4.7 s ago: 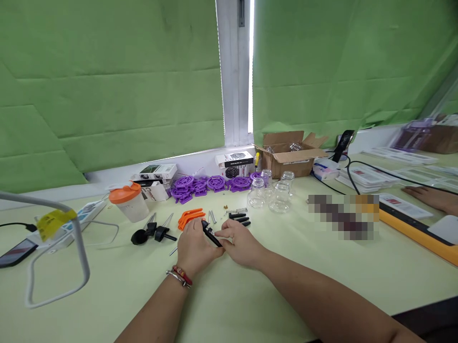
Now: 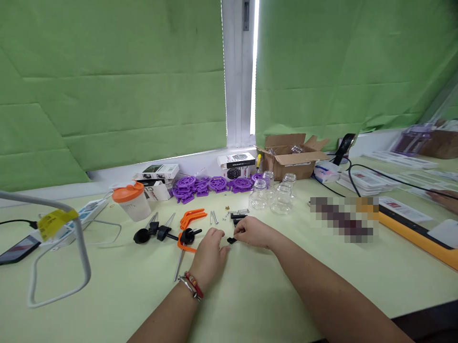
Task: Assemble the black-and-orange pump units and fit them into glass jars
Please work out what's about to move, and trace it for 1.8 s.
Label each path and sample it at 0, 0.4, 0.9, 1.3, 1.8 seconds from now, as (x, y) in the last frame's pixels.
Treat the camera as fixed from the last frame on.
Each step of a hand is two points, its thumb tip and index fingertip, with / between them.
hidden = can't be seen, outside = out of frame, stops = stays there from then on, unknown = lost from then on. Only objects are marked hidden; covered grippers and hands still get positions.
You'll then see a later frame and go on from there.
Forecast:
black plastic spout tube: (233, 239) (236, 237) (243, 230) (246, 231) (245, 235)
left hand: (225, 245)/(226, 238) (229, 245)/(230, 248) (226, 243)/(228, 244) (224, 249)/(227, 241) (230, 252)/(233, 248)
right hand: (238, 238)/(236, 241) (238, 232)/(240, 237) (243, 224)/(249, 231) (247, 225)/(253, 231) (246, 230)/(254, 233)

